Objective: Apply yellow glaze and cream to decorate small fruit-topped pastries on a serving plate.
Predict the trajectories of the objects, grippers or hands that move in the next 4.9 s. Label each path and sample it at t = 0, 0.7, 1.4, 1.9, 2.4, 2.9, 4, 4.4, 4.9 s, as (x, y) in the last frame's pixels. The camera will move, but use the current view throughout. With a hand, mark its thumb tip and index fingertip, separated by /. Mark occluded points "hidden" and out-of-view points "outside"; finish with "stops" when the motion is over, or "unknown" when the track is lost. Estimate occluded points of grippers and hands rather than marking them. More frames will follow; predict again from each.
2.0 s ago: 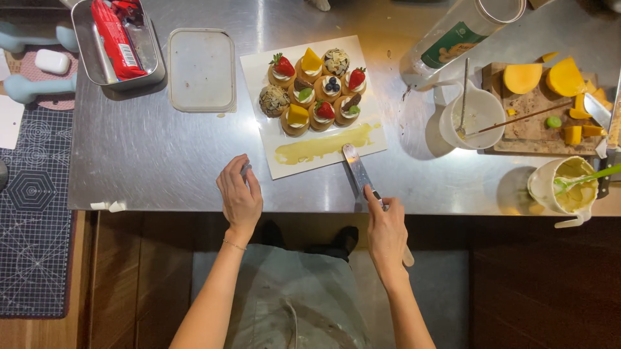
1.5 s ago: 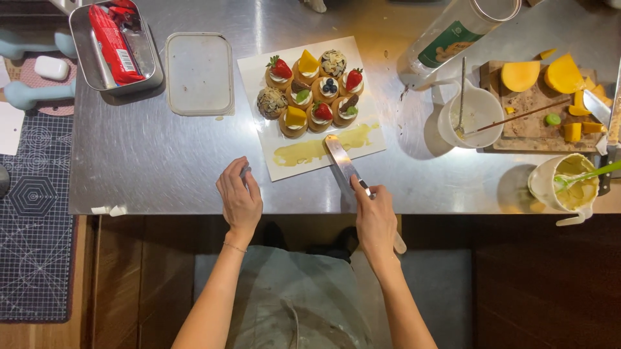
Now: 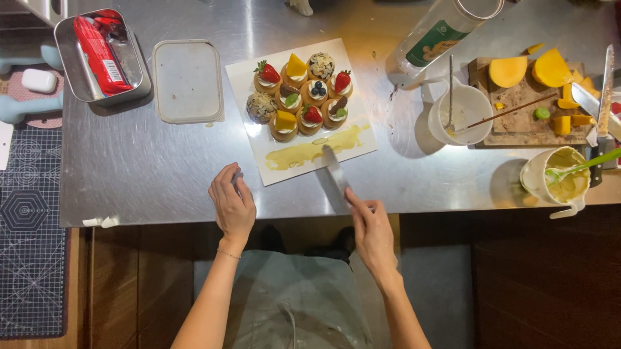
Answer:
metal offset spatula with wooden handle: (350, 197) (382, 183) (343, 190) (292, 206) (307, 198) (357, 184) (349, 184) (315, 196) (291, 203)
left hand: (241, 179)/(236, 167) (242, 179)/(237, 167) (240, 181)/(237, 167) (236, 181)/(234, 168) (235, 180)/(232, 167) (234, 181)/(232, 168) (234, 184)/(231, 169) (233, 186)/(231, 170) (224, 184)/(220, 170)
right hand: (353, 210)/(346, 191) (378, 194)/(378, 174) (340, 201)/(337, 181) (293, 220)/(285, 197) (308, 211)/(299, 188) (354, 197)/(350, 175) (346, 194)/(343, 175) (312, 207)/(308, 187) (293, 220)/(284, 196)

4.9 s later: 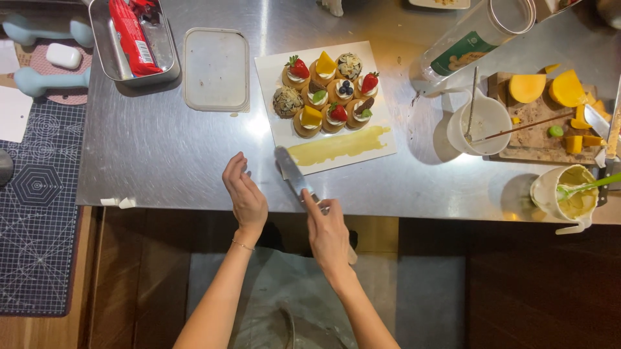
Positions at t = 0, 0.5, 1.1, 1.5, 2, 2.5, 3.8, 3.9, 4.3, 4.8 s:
metal offset spatula with wooden handle: (311, 199) (330, 194) (390, 184) (400, 181) (362, 187) (312, 200) outside (611, 250) (605, 265) outside
left hand: (245, 174)/(243, 159) (247, 174)/(245, 159) (246, 175)/(245, 159) (248, 174)/(248, 158) (247, 176)/(245, 159) (245, 177)/(244, 159) (509, 204)/(530, 221) (502, 196)/(526, 215) (507, 187)/(544, 199) (512, 204)/(531, 214)
right hand: (312, 216)/(306, 190) (328, 207)/(324, 183) (385, 196)/(385, 174) (397, 190)/(397, 172) (357, 199)/(357, 178) (309, 212)/(307, 189) outside (603, 256)/(613, 239) (598, 270)/(601, 249) outside

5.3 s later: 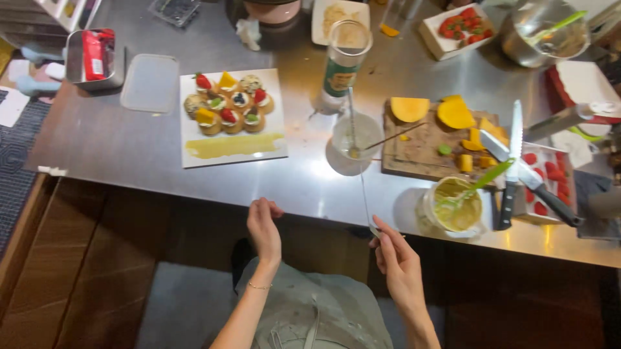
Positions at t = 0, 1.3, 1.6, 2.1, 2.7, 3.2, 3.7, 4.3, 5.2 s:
metal offset spatula with wooden handle: (374, 230) (225, 176) (243, 174) (285, 169) (280, 165) (234, 172) (216, 172) (244, 173) (306, 165)
left hand: (261, 200)/(273, 208) (162, 146)/(160, 141) (164, 147)/(161, 140) (163, 147)/(159, 139) (163, 148)/(159, 139) (163, 148)/(158, 139) (151, 146)/(147, 139) stops
right hand: (386, 238)/(376, 220) (225, 191)/(219, 168) (243, 188)/(238, 165) (284, 185)/(281, 163) (278, 173)/(280, 158) (232, 183)/(231, 164) (213, 188)/(210, 166) (243, 188)/(240, 165) (304, 176)/(307, 159)

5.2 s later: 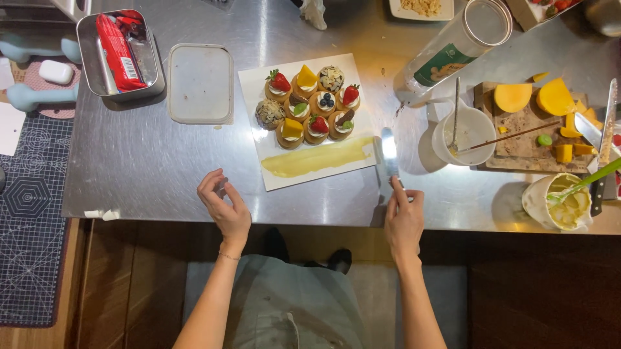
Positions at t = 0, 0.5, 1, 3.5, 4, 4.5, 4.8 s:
metal offset spatula with wooden handle: (397, 184) (349, 194) (285, 210) hidden outside outside outside
left hand: (228, 183)/(222, 176) (227, 185)/(220, 179) (218, 187)/(211, 180) outside outside outside outside
right hand: (396, 196)/(397, 177) (348, 207)/(347, 187) (285, 224)/(282, 202) unknown

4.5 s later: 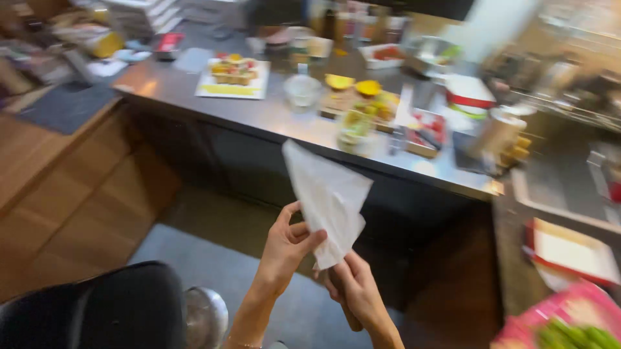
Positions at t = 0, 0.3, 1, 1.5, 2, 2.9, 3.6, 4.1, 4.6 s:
metal offset spatula with wooden handle: (328, 273) (210, 243) (182, 113) (174, 119) (214, 107) (204, 107) (209, 110) stops
white paper tissue: (328, 202) (185, 207) (162, 103) (174, 97) (240, 118) (177, 99) (187, 83) (195, 86) (188, 105)
left hand: (322, 233)/(315, 216) (191, 220)/(196, 217) (147, 109)/(160, 102) (170, 100)/(179, 103) (231, 116)/(242, 122) (173, 93)/(173, 95) (182, 87)/(185, 83) (190, 94)/(197, 85) (181, 109)/(189, 100)
right hand: (337, 257)/(323, 262) (217, 245)/(211, 255) (186, 119)/(177, 123) (175, 120)/(170, 127) (204, 114)/(201, 118) (199, 111)/(205, 106) (205, 113)/(212, 110) (207, 114)/(214, 113) (208, 117)/(214, 115)

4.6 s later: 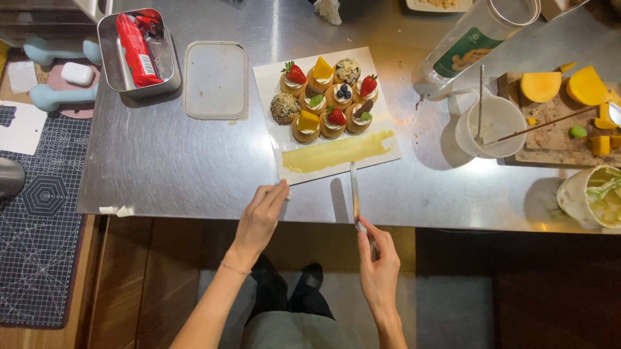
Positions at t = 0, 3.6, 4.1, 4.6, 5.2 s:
metal offset spatula with wooden handle: (358, 221) outside outside outside (363, 240)
white paper tissue: (286, 195) hidden hidden (201, 226) (254, 185)
right hand: (363, 233)/(363, 218) (616, 218)/(618, 221) outside outside (360, 249)/(352, 228)

